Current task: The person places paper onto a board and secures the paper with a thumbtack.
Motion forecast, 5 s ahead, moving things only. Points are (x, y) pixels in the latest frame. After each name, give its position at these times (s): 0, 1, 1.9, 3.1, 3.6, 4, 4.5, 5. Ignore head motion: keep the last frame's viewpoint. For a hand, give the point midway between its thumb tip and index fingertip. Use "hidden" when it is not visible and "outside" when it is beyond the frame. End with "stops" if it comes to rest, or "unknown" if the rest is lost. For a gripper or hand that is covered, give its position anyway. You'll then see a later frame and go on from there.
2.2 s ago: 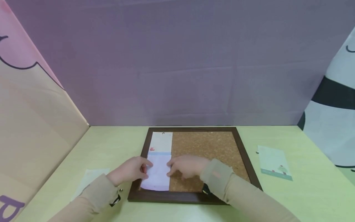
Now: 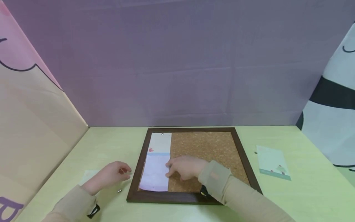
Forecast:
small metal thumbtack: hidden (118, 180) hidden hidden hidden hidden hidden (120, 172)
left hand: (132, 175) (127, 181) (120, 178) (120, 179) (118, 177) (119, 176) (120, 176) (118, 174)

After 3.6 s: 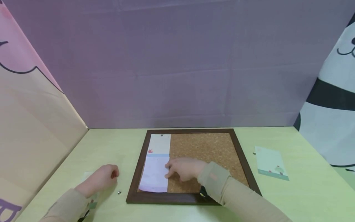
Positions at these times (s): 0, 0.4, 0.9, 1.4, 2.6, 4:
small metal thumbtack: hidden hidden hidden (119, 173) (135, 168) (147, 165)
left hand: (118, 178) (119, 177) (120, 177) (118, 175) (136, 168) (148, 165)

